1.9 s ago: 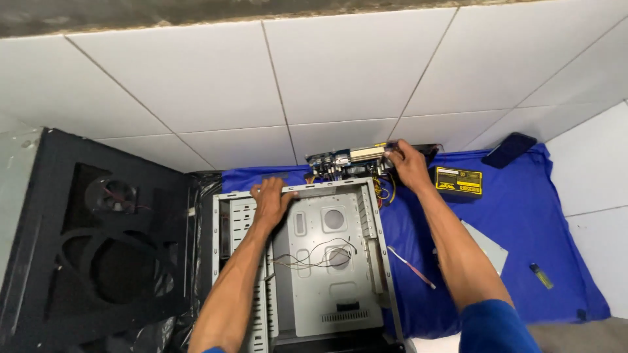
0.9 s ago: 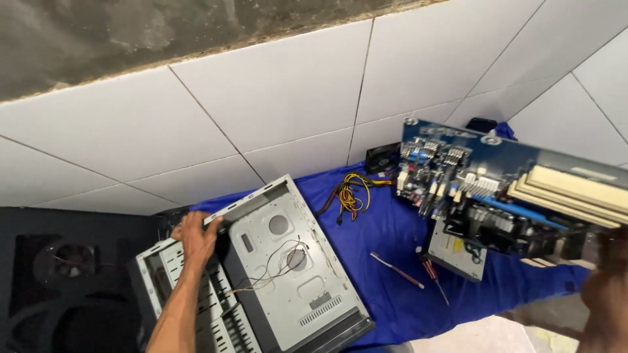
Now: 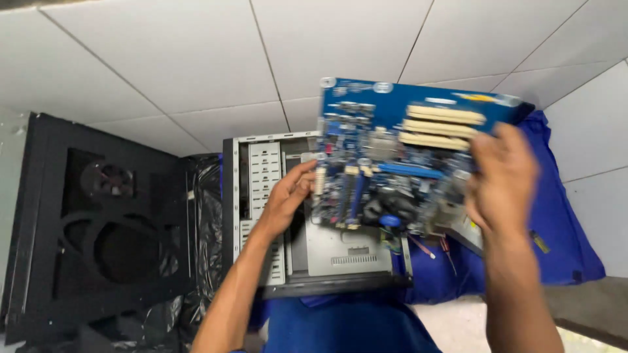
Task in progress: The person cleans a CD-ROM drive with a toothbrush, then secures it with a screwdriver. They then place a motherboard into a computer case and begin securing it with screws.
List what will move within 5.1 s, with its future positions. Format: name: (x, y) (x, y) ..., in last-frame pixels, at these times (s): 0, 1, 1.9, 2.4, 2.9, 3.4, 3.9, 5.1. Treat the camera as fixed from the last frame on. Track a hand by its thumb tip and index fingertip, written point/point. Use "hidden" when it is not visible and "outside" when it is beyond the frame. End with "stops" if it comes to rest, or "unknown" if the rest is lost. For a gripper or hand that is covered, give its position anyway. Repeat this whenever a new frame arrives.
blue motherboard: (402, 159) (85, 238) (309, 190) (336, 202) stops
left hand: (307, 182)/(317, 161) (60, 299)/(67, 302) (267, 194)/(271, 199) (309, 195)/(298, 197) (308, 202)/(305, 204) (311, 210)/(299, 200) (305, 209)/(300, 204) (307, 205)/(303, 204)
right hand: (477, 138)/(488, 126) (292, 271)/(294, 259) (372, 230)/(365, 216) (366, 250)/(378, 234) (366, 234)/(368, 224) (356, 230)/(358, 221) (339, 231)/(353, 214) (346, 223)/(358, 212)

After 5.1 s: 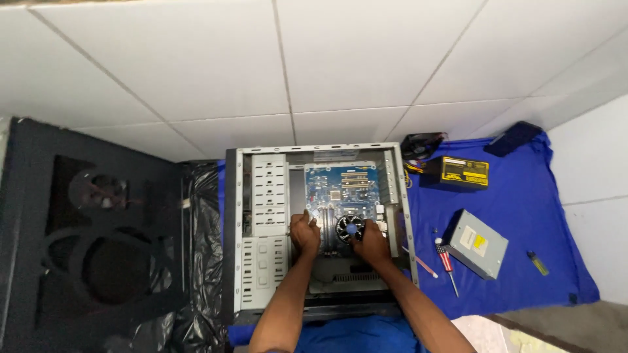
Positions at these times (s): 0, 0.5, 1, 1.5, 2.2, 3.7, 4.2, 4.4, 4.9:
screwdriver with red and white handle: (446, 261) (446, 261) (446, 261) (448, 254) (451, 269) (334, 162) stops
left hand: (311, 216)/(307, 215) (310, 222)/(307, 210) (320, 227)/(306, 208) (332, 237)/(309, 223) stops
right hand: (352, 237)/(364, 226) (398, 235)/(396, 232) (426, 266)/(426, 257) (445, 276)/(451, 262) (445, 276)/(449, 248) (329, 166)/(333, 150) stops

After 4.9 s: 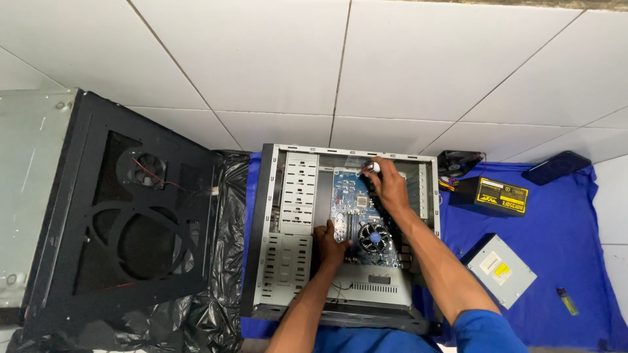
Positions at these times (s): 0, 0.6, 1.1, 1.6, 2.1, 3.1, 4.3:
screwdriver with red and white handle: (369, 171) (369, 170) (365, 171) (361, 170) (364, 166) (357, 163) (361, 168)
left hand: (352, 242)/(330, 221) (352, 243)/(331, 222) (351, 242)/(330, 222) (348, 231)/(328, 213) (362, 174)/(362, 166) (354, 175)/(359, 164) (329, 252)/(326, 242)
right hand: (365, 174)/(371, 159) (365, 174)/(369, 160) (362, 174)/(365, 160) (357, 173)/(366, 168) (370, 170)/(368, 167) (367, 160)/(365, 156) (364, 176)/(360, 171)

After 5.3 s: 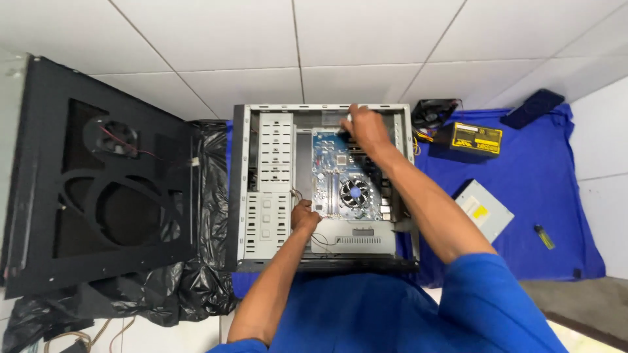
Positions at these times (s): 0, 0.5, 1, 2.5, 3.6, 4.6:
screwdriver with red and white handle: (348, 121) (396, 210) (391, 219) (389, 219) (389, 220) (379, 211)
right hand: (343, 123)/(351, 115) (398, 213)/(402, 207) (394, 223)/(394, 217) (396, 226)/(393, 216) (394, 226)/(392, 218) (373, 221)/(381, 215)

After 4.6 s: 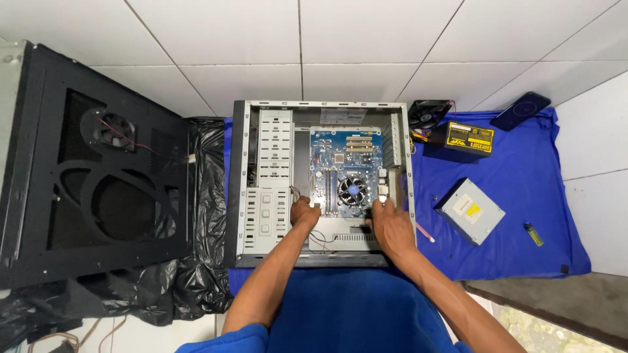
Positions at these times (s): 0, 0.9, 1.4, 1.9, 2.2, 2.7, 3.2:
right hand: (371, 218)/(379, 212) (379, 215)/(378, 215) (372, 214)/(379, 213) (380, 212)/(381, 213) (374, 210)/(376, 211) (388, 206)/(389, 210) (385, 213)/(401, 207)

